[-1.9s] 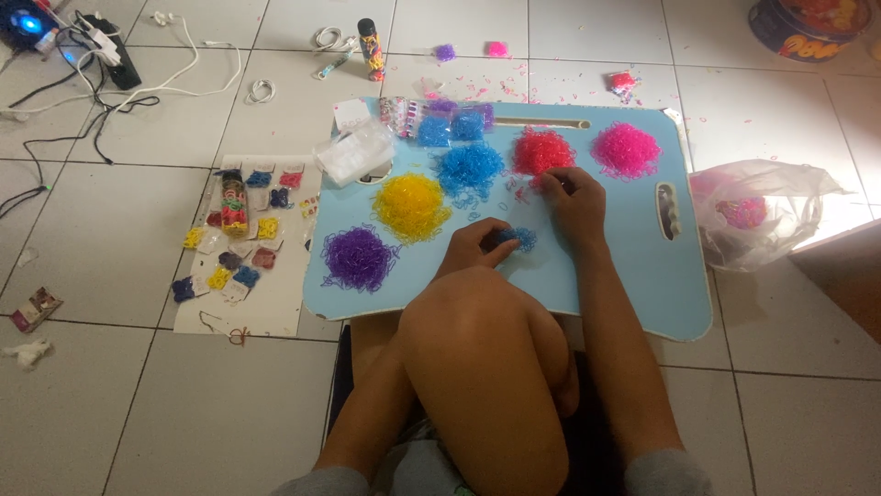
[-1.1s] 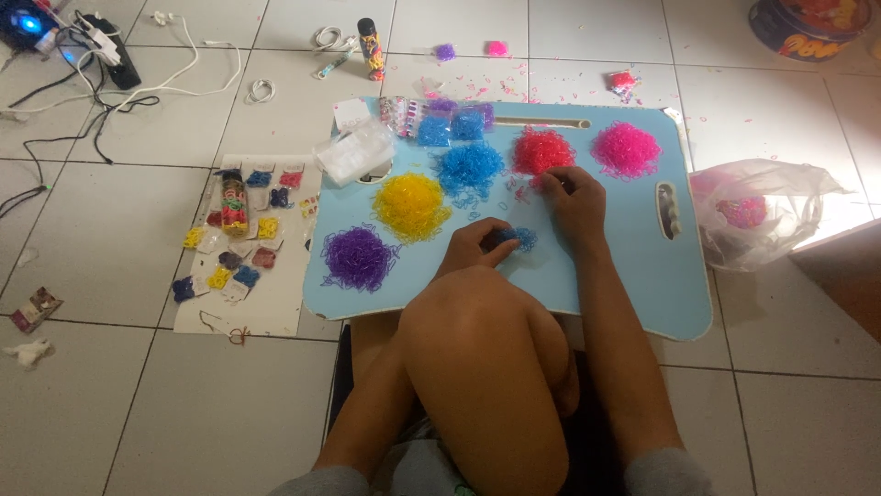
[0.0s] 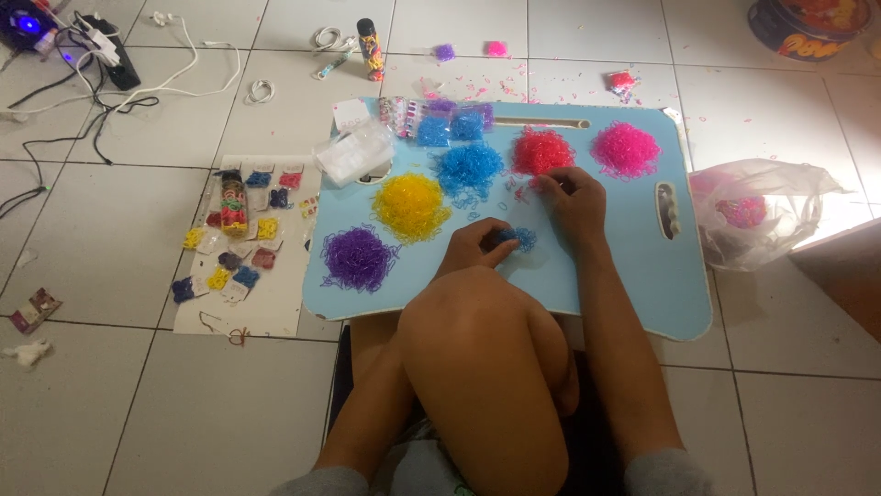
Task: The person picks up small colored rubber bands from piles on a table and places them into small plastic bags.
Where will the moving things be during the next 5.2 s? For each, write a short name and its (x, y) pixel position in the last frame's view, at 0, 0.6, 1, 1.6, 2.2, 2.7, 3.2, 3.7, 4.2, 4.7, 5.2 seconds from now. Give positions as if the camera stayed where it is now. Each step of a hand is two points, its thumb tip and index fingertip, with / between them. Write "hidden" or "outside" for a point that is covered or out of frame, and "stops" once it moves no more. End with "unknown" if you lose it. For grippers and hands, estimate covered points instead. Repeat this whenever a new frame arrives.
small clear plastic bag of blue rubber bands: (519, 238) (517, 237) (516, 236) (516, 235) (518, 237) (520, 237) (508, 221) (508, 221) (512, 227) (514, 233) (501, 225)
left hand: (519, 247)/(513, 236) (517, 247)/(511, 235) (516, 243)/(510, 233) (518, 242)/(510, 231) (518, 245)/(511, 234) (518, 247)/(513, 234) (510, 231)/(501, 217) (508, 230)/(500, 218) (513, 238)/(505, 221) (510, 240)/(509, 224) (506, 228)/(504, 219)
right hand: (547, 176)/(544, 176) (549, 174)/(544, 175) (546, 173)/(545, 176) (571, 179)/(567, 175) (550, 197)/(550, 193) (583, 163)/(574, 172) (546, 179)/(555, 170) (555, 176)/(557, 174) (568, 173)/(547, 187) (566, 193)/(549, 200) (543, 228)/(525, 215)

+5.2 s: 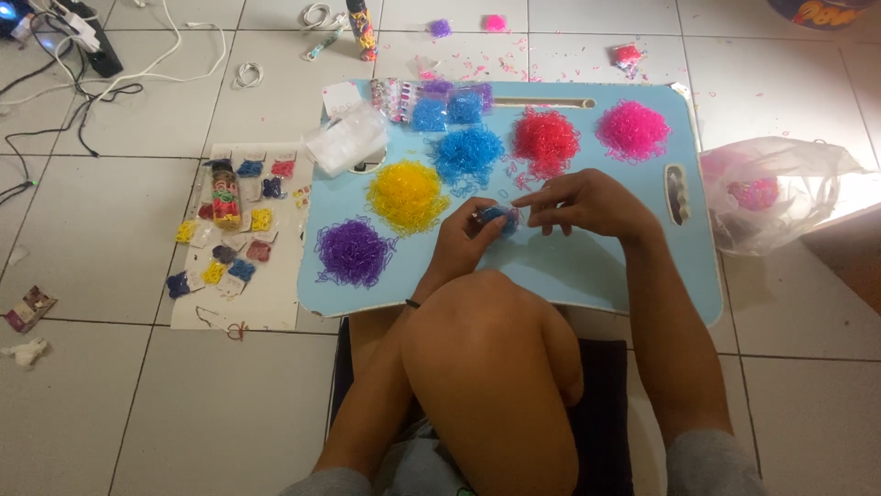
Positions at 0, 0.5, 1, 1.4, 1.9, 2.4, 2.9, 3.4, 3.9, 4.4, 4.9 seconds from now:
left hand: (504, 221)/(501, 211) (493, 218)/(493, 206) (489, 211)/(488, 200) (489, 211)/(488, 200) (492, 216)/(490, 203) (489, 214)/(488, 199) stops
right hand: (543, 220)/(523, 206) (523, 221)/(510, 207) (554, 169)/(553, 166) (566, 169)/(562, 162) (525, 219)/(512, 208) (514, 223)/(508, 210) (529, 205)/(524, 199) (571, 154)/(570, 155) (555, 166)/(552, 167) (529, 222)/(515, 217) (537, 217)/(534, 208)

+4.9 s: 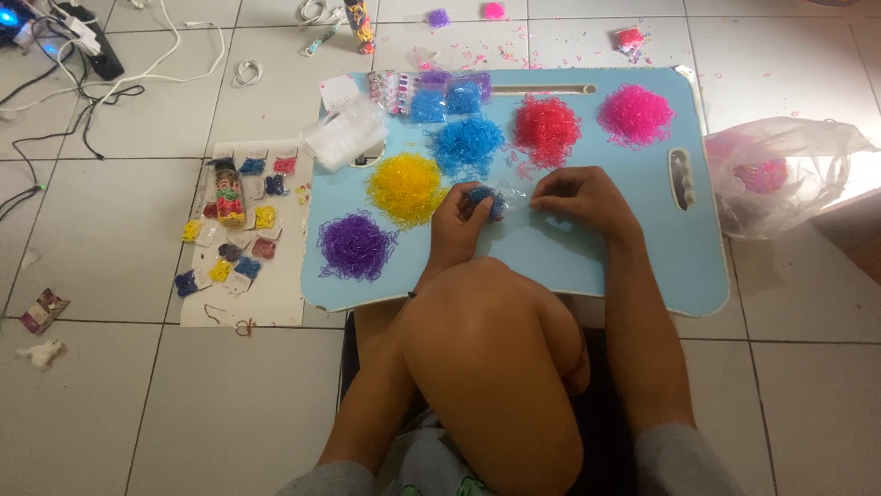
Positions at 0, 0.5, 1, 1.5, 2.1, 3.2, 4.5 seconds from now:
right hand: (538, 206)/(535, 198) (555, 164)/(548, 162) (524, 213)/(512, 191) (521, 212)/(511, 198) (530, 204)/(530, 198) (535, 193)/(532, 173) (522, 220)/(512, 212)

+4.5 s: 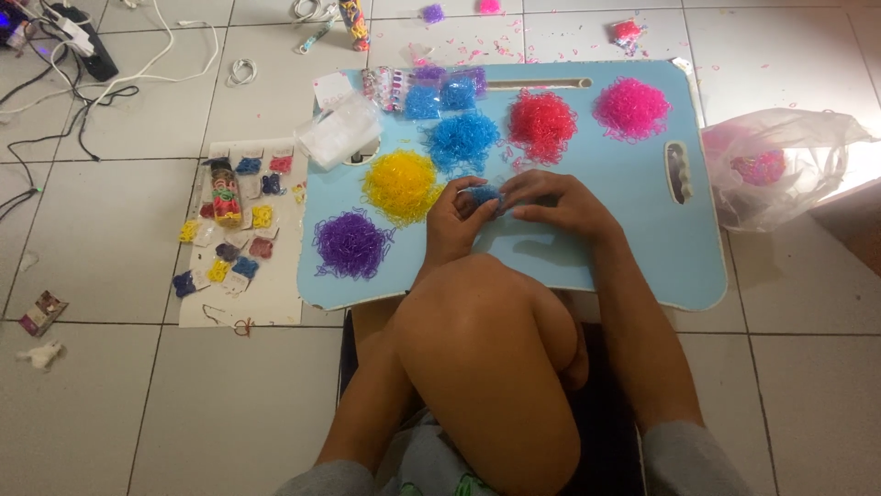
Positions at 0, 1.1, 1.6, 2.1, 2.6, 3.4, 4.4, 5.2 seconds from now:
right hand: (517, 215)/(507, 207) (520, 214)/(518, 203) (512, 221)/(505, 208) (512, 217)/(512, 210) (514, 220)/(515, 208) (501, 218)/(501, 209) (531, 195)/(534, 192) (519, 213)/(514, 200)

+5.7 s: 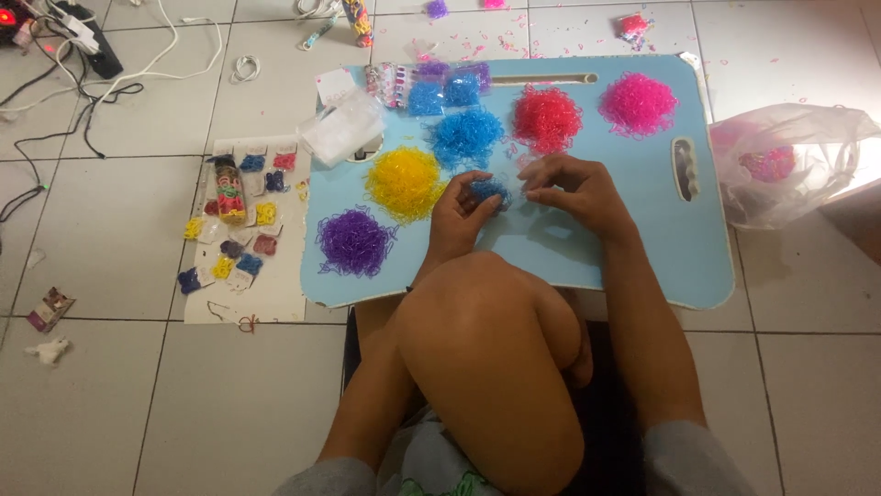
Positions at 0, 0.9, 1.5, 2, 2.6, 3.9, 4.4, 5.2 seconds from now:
small clear plastic bag of blue rubber bands: (490, 193) (490, 194) (494, 196) (491, 193) (486, 196) (497, 204) (505, 223) (506, 214)
left hand: (498, 203)/(488, 177) (497, 203)/(486, 178) (498, 205)/(488, 179) (493, 200)/(481, 181) (494, 199)/(478, 183) (508, 213)/(497, 196) (517, 231)/(506, 217) (515, 224)/(502, 214)
right hand: (533, 198)/(531, 190) (543, 187)/(541, 185) (564, 163)/(556, 167) (562, 152)/(564, 149) (548, 198)/(550, 200) (558, 161)/(544, 167) (507, 147)/(515, 147) (541, 137)/(542, 130)

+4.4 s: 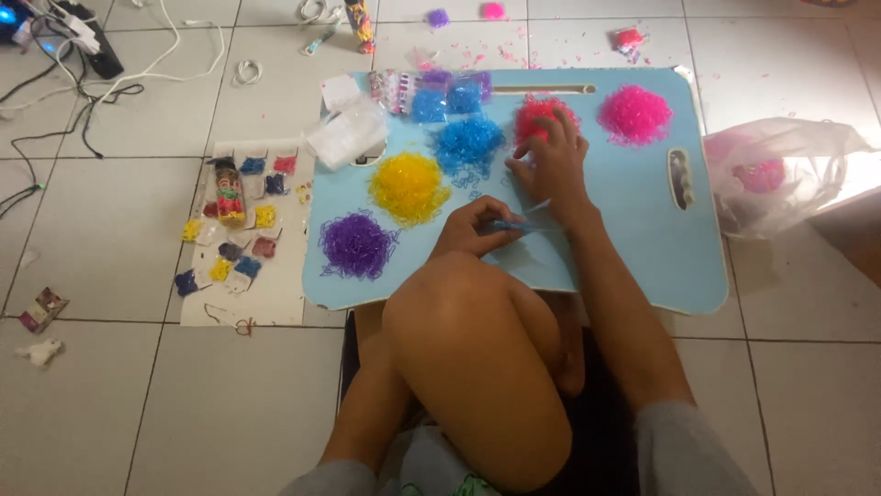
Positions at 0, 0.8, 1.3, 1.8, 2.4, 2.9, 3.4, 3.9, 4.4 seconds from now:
small clear plastic bag of blue rubber bands: (509, 226) (511, 218) (504, 206) (507, 212) (498, 197) (494, 197) (500, 206) stops
left hand: (520, 235)/(510, 221) (519, 228)/(506, 217) (511, 220)/(504, 198) (513, 223)/(507, 201) (503, 208)/(487, 188) (500, 207)/(484, 187) (510, 215)/(496, 192) (510, 218)/(500, 193) (514, 219)/(505, 195)
right hand: (511, 152)/(519, 152) (545, 142)/(546, 136) (570, 158)/(575, 149) (554, 156)/(558, 147) (514, 180)/(512, 177) (527, 171)/(527, 180) (529, 167)/(530, 168) (513, 182)/(527, 199) (510, 190)/(511, 201)

